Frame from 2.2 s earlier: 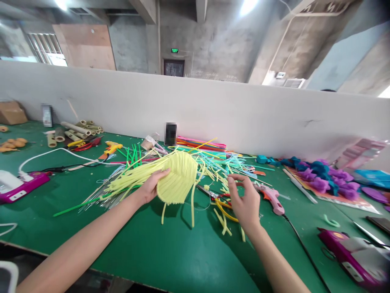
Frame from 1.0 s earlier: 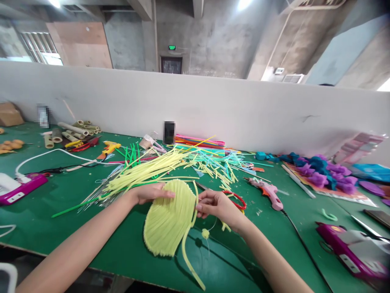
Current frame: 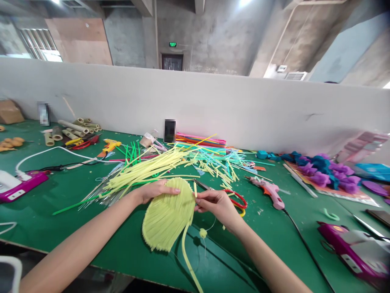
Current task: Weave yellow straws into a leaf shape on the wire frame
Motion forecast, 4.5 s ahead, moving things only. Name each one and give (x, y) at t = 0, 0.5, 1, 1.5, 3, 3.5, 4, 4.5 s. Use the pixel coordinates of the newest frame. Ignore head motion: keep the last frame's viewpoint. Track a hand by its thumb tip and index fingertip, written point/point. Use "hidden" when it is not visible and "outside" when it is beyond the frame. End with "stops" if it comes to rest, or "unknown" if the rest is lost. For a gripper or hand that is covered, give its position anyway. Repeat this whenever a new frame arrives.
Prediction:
yellow woven leaf on green wire stem: (169, 213) (176, 196) (179, 195) (179, 195) (190, 188) (187, 199) (186, 199) (184, 201)
left hand: (180, 192)/(184, 191) (177, 176)/(180, 177) (178, 174)/(181, 175) (178, 175)/(181, 174) (176, 189)/(183, 175) (164, 157)/(175, 169) (179, 181)/(178, 181) (177, 184)/(168, 187)
right hand: (196, 200)/(193, 198) (210, 182)/(199, 186) (200, 192)/(198, 193) (201, 192)/(199, 190) (216, 180)/(221, 177) (209, 189)/(214, 176) (207, 188)/(217, 171) (207, 187)/(211, 176)

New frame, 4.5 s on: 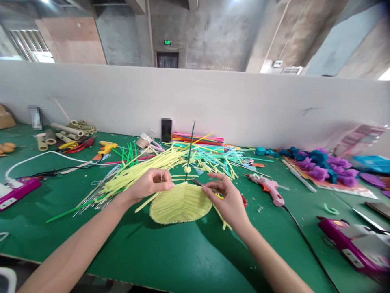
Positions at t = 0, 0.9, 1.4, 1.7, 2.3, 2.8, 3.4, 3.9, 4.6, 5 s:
yellow woven leaf on green wire stem: (182, 203) (198, 232) (179, 244) (181, 242) (186, 213) (187, 198) (189, 198) (190, 199) (191, 188) (190, 189)
left hand: (174, 186)/(165, 189) (182, 201)/(190, 211) (194, 219)/(186, 215) (194, 216)/(183, 214) (183, 183)/(177, 190) (177, 177)/(178, 181) (182, 180)/(181, 185) (182, 180)/(177, 174) (177, 174)/(174, 175) (178, 177)/(178, 175)
right hand: (205, 188)/(209, 176) (203, 189)/(205, 180) (190, 203)/(191, 194) (191, 202)/(190, 198) (224, 179)/(205, 184) (206, 188)/(206, 183) (194, 180)/(194, 183) (191, 182)/(194, 184) (192, 177)/(194, 179) (190, 177)/(192, 179)

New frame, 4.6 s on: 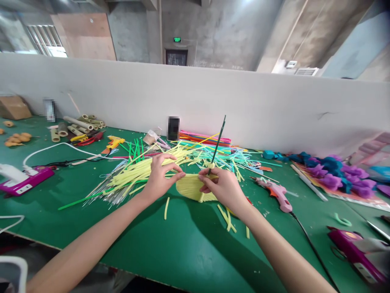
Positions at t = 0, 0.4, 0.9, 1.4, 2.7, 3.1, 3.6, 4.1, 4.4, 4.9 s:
yellow woven leaf on green wire stem: (198, 187) (197, 188) (196, 189) (196, 190) (192, 189) (201, 180) (207, 176) (212, 180) (207, 181) (206, 180)
left hand: (184, 173)/(181, 173) (185, 176)/(185, 173) (184, 178)/(183, 178) (183, 180)/(184, 180) (190, 183)/(189, 181) (199, 189)/(200, 187) (212, 185)/(213, 185) (209, 171)/(203, 158) (200, 165)/(194, 144) (194, 162)/(192, 163)
right hand: (200, 176)/(201, 178) (197, 176)/(199, 179) (199, 178)/(200, 180) (199, 179)/(201, 181) (194, 186)/(198, 178) (202, 190)/(203, 179) (214, 188)/(213, 179) (225, 182)/(222, 178) (227, 182)/(222, 178) (233, 177)/(225, 172)

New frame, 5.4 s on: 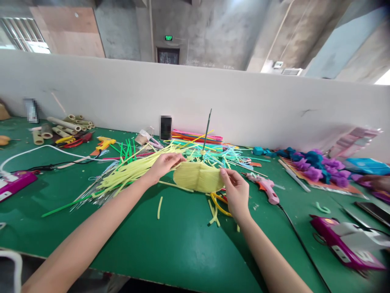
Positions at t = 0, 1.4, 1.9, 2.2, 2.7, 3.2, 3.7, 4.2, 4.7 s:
yellow woven leaf on green wire stem: (199, 177) (197, 181) (198, 180) (197, 180) (194, 180) (193, 181) (190, 176) (188, 175) (190, 177)
left hand: (182, 155)/(185, 161) (185, 174)/(186, 170) (189, 168)/(187, 166) (187, 167)/(187, 163) (183, 164)/(182, 165) (184, 168)/(186, 163) (184, 168)/(184, 167) (181, 164)/(182, 163) (181, 164)/(184, 165)
right hand: (223, 171)/(220, 171) (218, 174)/(218, 170) (218, 174)/(219, 170) (218, 174)/(218, 171) (215, 175)/(216, 172) (213, 176)/(212, 176) (215, 174)/(213, 171) (217, 174)/(215, 170) (215, 175)/(213, 177)

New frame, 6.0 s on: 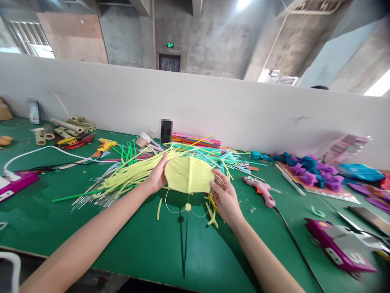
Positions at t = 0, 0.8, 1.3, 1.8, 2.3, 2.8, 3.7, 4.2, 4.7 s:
yellow woven leaf on green wire stem: (190, 175) (184, 170) (185, 172) (188, 182) (186, 170) (184, 158) (188, 166) (184, 169) (183, 170)
left hand: (170, 156)/(179, 162) (171, 158)/(174, 158) (171, 158)/(173, 159) (178, 163)/(180, 165) (172, 158)/(172, 160) (163, 154)/(165, 153) (180, 171)/(177, 165) (182, 177)/(179, 169) (181, 176)/(178, 169)
right hand: (210, 180)/(213, 170) (205, 184)/(201, 187) (201, 189)/(196, 185) (191, 202)/(188, 195) (202, 184)/(205, 176) (196, 186)/(192, 178) (194, 184)/(195, 188) (191, 186)/(193, 192) (188, 191)/(191, 193)

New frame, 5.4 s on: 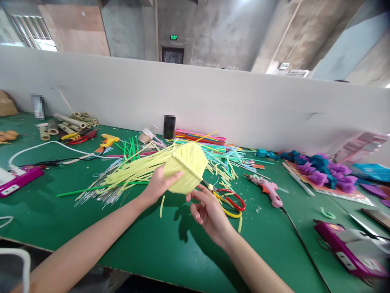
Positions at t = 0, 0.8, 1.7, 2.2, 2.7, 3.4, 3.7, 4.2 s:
yellow woven leaf on green wire stem: (186, 167) (188, 169) (178, 159) (191, 175) (186, 177) (185, 174) (190, 173) (195, 171)
left hand: (182, 172)/(182, 167) (180, 169)/(182, 168) (161, 157)/(166, 152) (184, 184)/(186, 173) (177, 171)/(183, 168) (179, 172)/(182, 168) (171, 162)/(175, 162) (157, 167)/(158, 161)
right hand: (194, 189)/(195, 188) (200, 187)/(205, 194) (201, 184)/(196, 178) (206, 177)/(208, 181) (223, 173)/(217, 182) (209, 177)/(204, 182) (215, 176)/(211, 180) (216, 176)/(216, 176)

